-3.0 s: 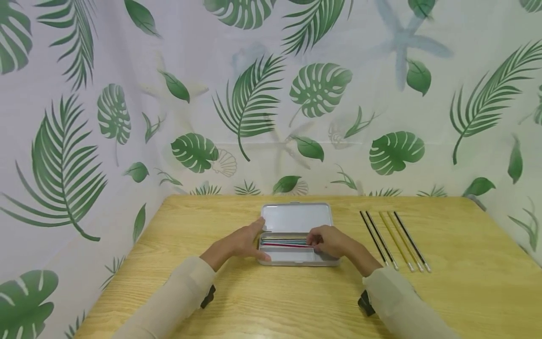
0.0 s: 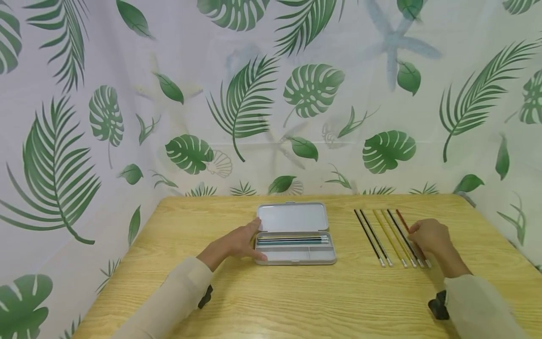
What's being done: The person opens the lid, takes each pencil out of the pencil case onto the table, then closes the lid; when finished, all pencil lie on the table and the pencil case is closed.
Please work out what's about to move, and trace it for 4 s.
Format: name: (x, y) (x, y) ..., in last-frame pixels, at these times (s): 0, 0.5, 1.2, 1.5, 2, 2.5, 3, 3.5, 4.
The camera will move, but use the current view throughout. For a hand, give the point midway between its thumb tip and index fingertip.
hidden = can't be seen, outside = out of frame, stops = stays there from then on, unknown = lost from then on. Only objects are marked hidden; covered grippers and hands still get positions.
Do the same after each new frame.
teal pencil: (292, 242) (292, 242) (292, 242) (289, 243) (288, 242) (288, 236) (307, 215) (357, 207) (391, 216)
right hand: (405, 229) (347, 220) (317, 233) (315, 236) (314, 237) (315, 233) (332, 222) (363, 213) (392, 221)

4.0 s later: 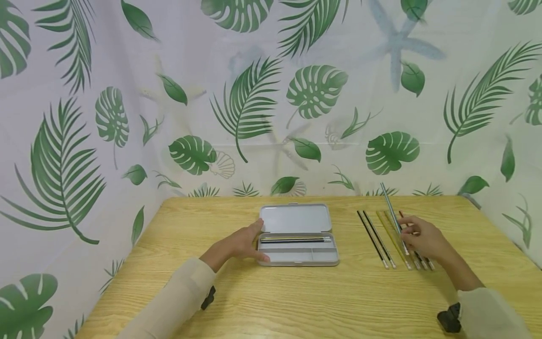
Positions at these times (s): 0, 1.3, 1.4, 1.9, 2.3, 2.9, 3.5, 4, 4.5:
teal pencil: (395, 218) (422, 239) stops
dark navy pencil: (294, 241) (294, 241) (294, 241) (294, 241) (294, 241) (292, 241) (292, 243) (301, 223) (346, 212)

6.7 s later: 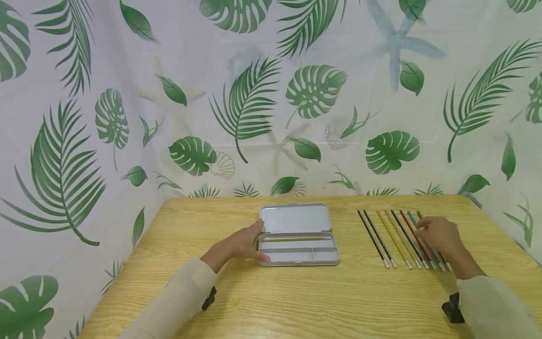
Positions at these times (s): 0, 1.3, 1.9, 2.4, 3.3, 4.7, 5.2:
yellow pencil: (294, 239) (292, 239) (291, 242) (294, 233) (384, 228) hidden hidden
right hand: (413, 224) (319, 233) (317, 236) (321, 230) (378, 223) unknown

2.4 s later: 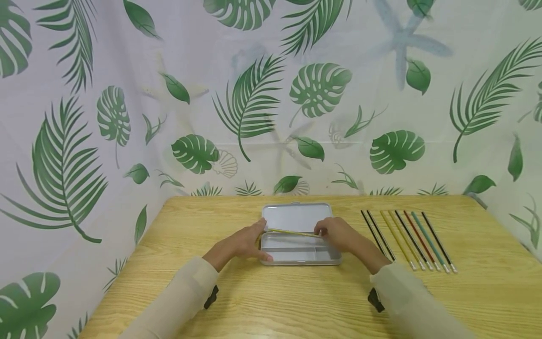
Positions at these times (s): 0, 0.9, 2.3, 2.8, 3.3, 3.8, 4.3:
yellow pencil: (296, 233) (388, 228) hidden hidden (449, 244) stops
right hand: (324, 230) (382, 223) unknown

